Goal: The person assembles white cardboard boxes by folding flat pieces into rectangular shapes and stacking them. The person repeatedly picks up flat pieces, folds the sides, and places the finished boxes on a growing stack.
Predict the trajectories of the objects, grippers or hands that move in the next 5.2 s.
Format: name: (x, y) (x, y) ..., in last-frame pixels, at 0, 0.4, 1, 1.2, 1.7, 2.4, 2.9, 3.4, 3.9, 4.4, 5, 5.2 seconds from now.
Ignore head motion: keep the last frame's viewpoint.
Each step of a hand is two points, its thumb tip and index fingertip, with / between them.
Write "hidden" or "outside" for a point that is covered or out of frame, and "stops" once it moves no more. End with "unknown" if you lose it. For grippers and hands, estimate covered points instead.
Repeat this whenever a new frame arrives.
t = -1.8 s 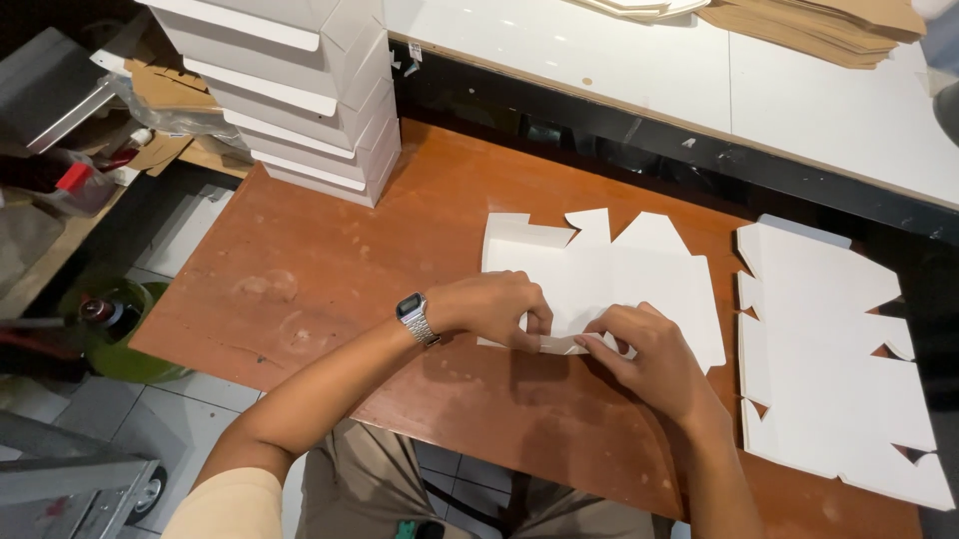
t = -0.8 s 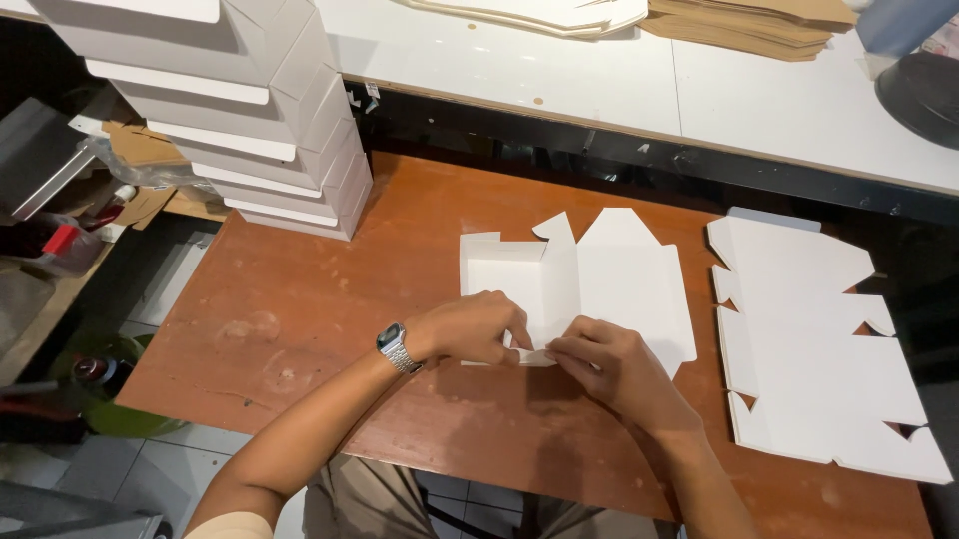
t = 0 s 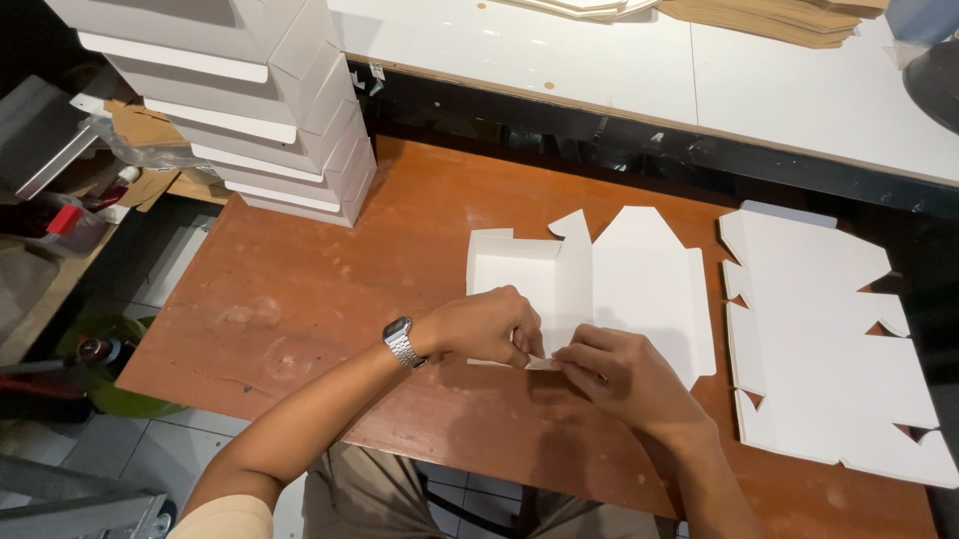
white cardboard box with lid: (566, 296) (566, 300) (565, 293) (566, 296) (558, 293) (584, 331) (591, 273) (535, 246) (520, 256) (519, 263) (528, 264) (530, 267)
left hand: (519, 364)/(535, 356) (526, 366)/(538, 358) (533, 366)/(542, 360) (533, 355)/(545, 349) (506, 226)/(505, 244) (499, 373)/(527, 368) (578, 333)/(569, 331) (572, 303)/(580, 304) (570, 308)/(562, 299) (566, 326)/(569, 308) (563, 311)/(557, 303) (566, 309)/(559, 303)
right hand: (562, 366)/(565, 369) (561, 366)/(568, 369) (536, 377)/(549, 386) (539, 372)/(553, 379) (604, 360)/(591, 368) (663, 312)/(629, 304) (806, 267)/(770, 258) (567, 346)/(603, 333) (570, 338)/(596, 313) (569, 335)/(580, 313) (574, 330)/(577, 314) (576, 327)/(579, 309)

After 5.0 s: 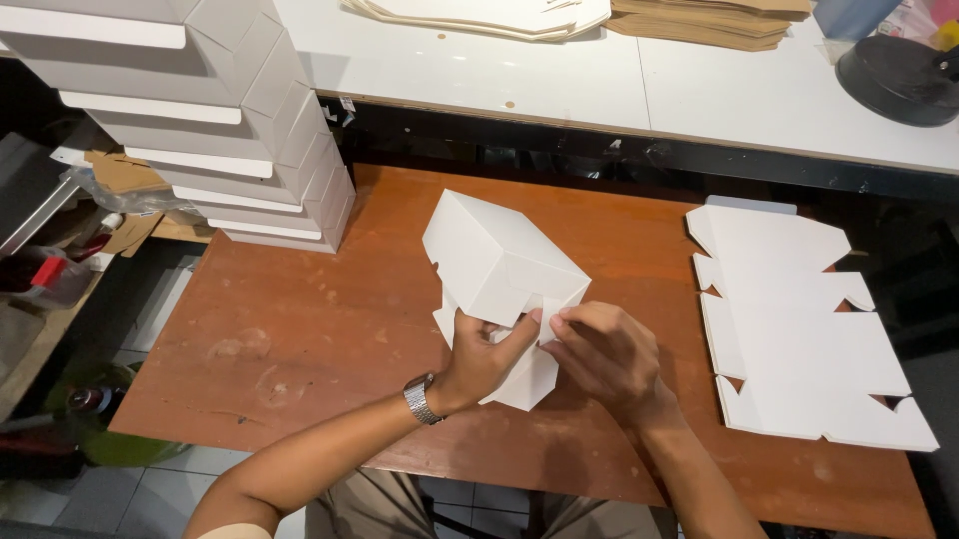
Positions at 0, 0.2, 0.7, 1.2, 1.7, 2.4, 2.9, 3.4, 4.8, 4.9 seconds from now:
white cardboard box with lid: (502, 273) (503, 275) (507, 270) (503, 280) (489, 286) (553, 310) (546, 303) (544, 303) (524, 285) (521, 286)
left hand: (540, 315)/(534, 308) (542, 313)/(536, 308) (545, 328)/(536, 322) (532, 310)/(517, 336) (559, 329)/(535, 331) (510, 383)/(512, 381) (488, 346)/(505, 336) (444, 271)/(439, 241) (461, 246)/(475, 233) (457, 238)/(475, 228)
right hand: (549, 331)/(549, 315) (551, 328)/(551, 310) (556, 320)/(553, 305) (555, 328)/(555, 320) (552, 330)/(562, 320) (674, 258)/(633, 254) (596, 297)/(600, 335) (632, 269)/(660, 229) (592, 294)/(592, 275) (594, 289)/(591, 270)

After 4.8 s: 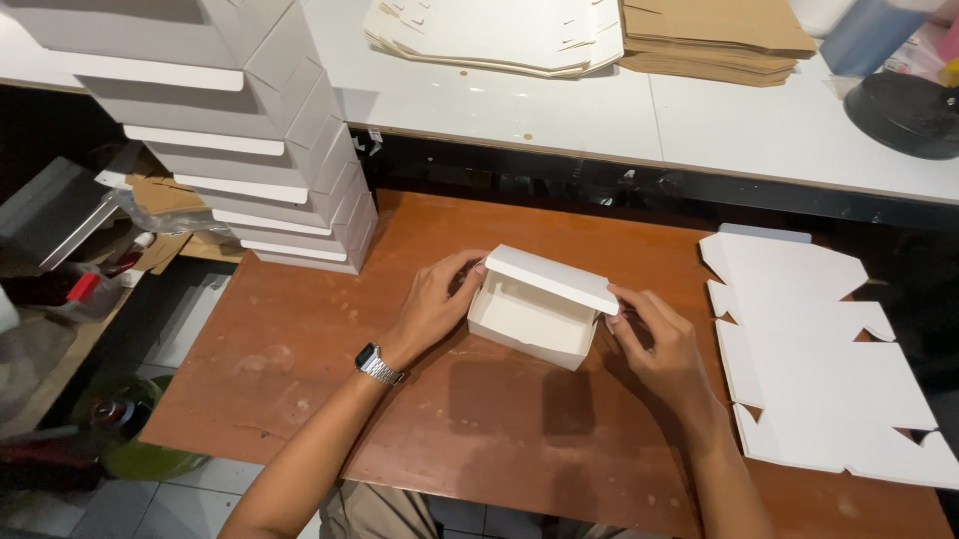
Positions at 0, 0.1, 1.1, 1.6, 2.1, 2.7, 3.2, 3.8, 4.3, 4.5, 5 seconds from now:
white cardboard box with lid: (542, 305) (540, 306) (548, 302) (550, 302) (547, 307) (573, 303) (568, 340) (565, 336) (573, 323) (573, 325) (567, 349)
left hand: (483, 266)/(495, 255) (480, 260)/(496, 250) (498, 299)/(500, 257) (494, 293)/(504, 254) (489, 351)/(506, 276) (516, 333)/(515, 262) (547, 388)/(540, 309) (533, 378)/(535, 324) (526, 349)/(512, 261) (529, 354)/(520, 256) (523, 342)/(530, 295)
right hand: (608, 315)/(608, 296) (610, 311)/(607, 292) (603, 326)/(600, 301) (615, 327)/(615, 297) (609, 350)/(603, 307) (600, 353)/(633, 300) (637, 358)/(586, 287) (640, 349)/(587, 293) (590, 366)/(631, 280) (593, 371)/(640, 271) (592, 366)/(609, 298)

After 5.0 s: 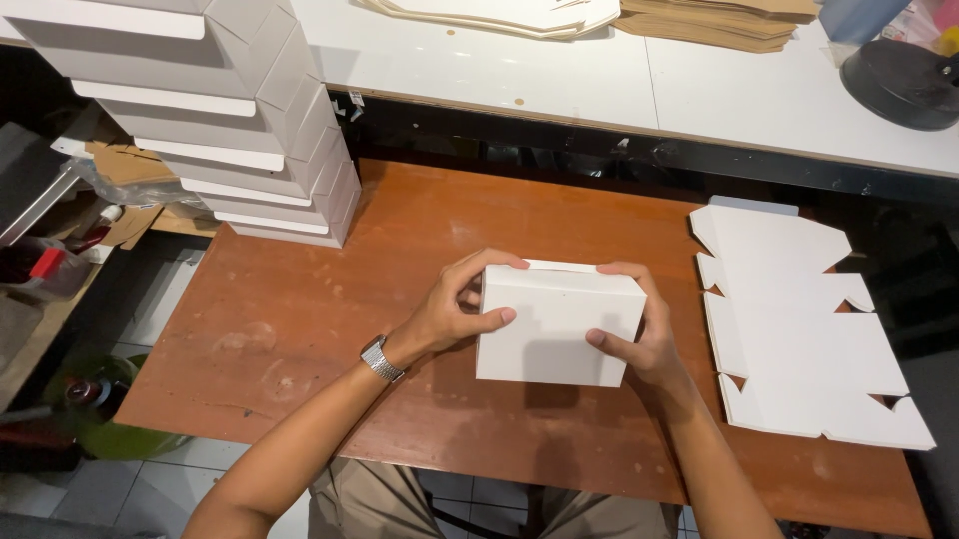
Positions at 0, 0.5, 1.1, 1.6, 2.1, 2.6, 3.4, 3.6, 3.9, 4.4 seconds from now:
white cardboard box with lid: (559, 322) (556, 316) (557, 279) (551, 275) (571, 280) (572, 285) (565, 254) (562, 251) (559, 249) (548, 266)
left hand: (514, 315)/(521, 267) (510, 316)/(504, 264) (522, 310)/(519, 247) (525, 318)/(512, 233) (520, 302)/(510, 240) (540, 333)/(532, 258) (504, 277)/(480, 214) (502, 265)/(484, 211) (500, 264)/(482, 213) (474, 251)/(491, 216)
right hand: (584, 339)/(601, 270) (577, 349)/(609, 268) (573, 317)/(605, 253) (575, 307)/(615, 243) (568, 313)/(598, 248) (558, 333)/(578, 267) (592, 305)/(577, 276) (592, 298)/(573, 282) (592, 299)/(569, 286) (565, 299)/(601, 258)

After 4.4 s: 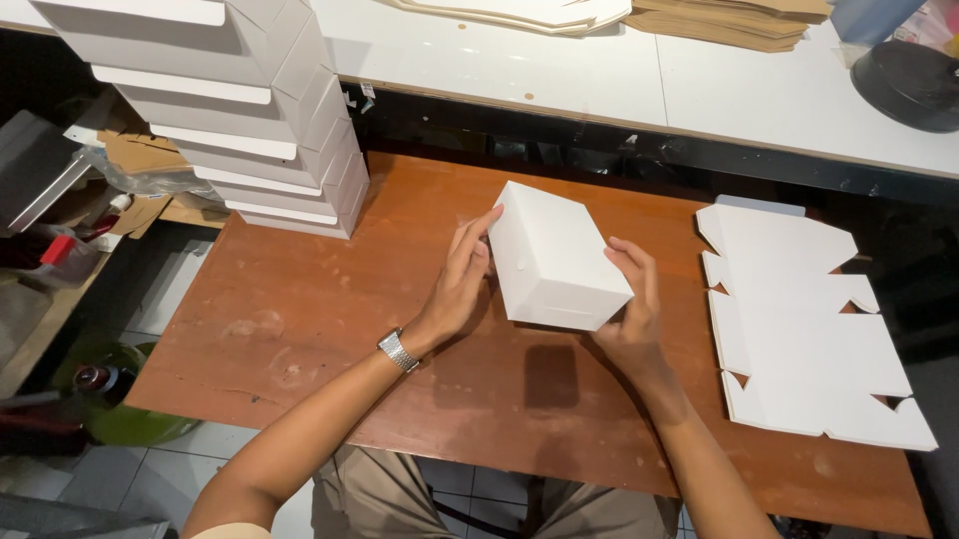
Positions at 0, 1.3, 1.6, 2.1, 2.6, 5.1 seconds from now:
white cardboard box with lid: (554, 259) (539, 246) (562, 257) (562, 269) (555, 265) hidden
left hand: (482, 242)/(499, 208) (510, 259)/(507, 224) (535, 303)/(516, 221) (552, 357)/(525, 230) (536, 335)/(528, 229) unknown
right hand: (570, 293)/(608, 252) (561, 313)/(581, 260) (578, 291)/(626, 252) (566, 308)/(628, 236) (562, 328)/(609, 258) (619, 273)/(601, 244)

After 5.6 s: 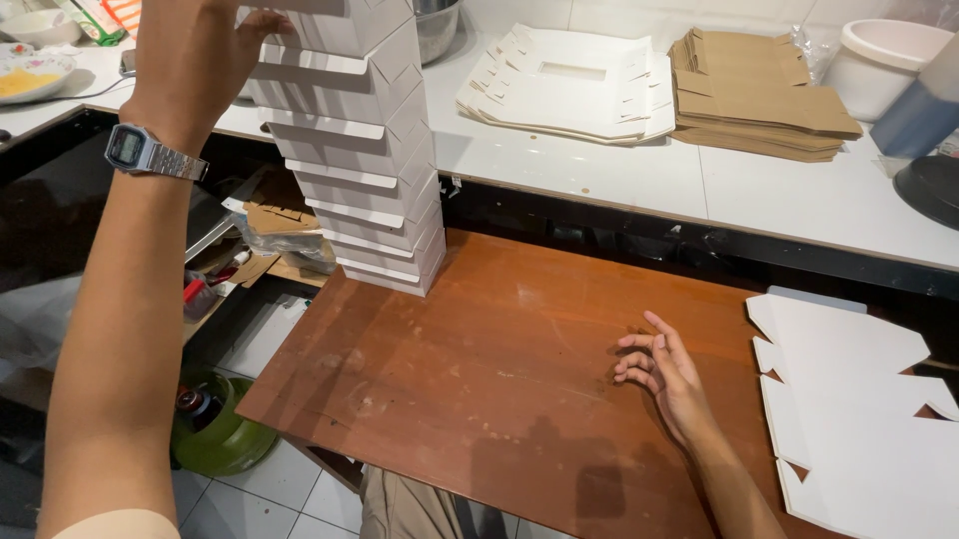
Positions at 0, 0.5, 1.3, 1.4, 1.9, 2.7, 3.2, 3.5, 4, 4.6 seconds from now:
flat white die-cut cardboard blank: (863, 424) (863, 424) (863, 424) (863, 424) (862, 414) (855, 408) (752, 377) (568, 364) (585, 399) (583, 412)
right hand: (658, 339)/(645, 313) (657, 338)/(645, 313) (734, 345)/(742, 344) (755, 372)/(774, 369) (761, 395)/(782, 387) (815, 392)/(819, 394) (746, 402)/(757, 411) (632, 441)/(633, 441) (682, 394)/(664, 383) (633, 381)/(638, 362)

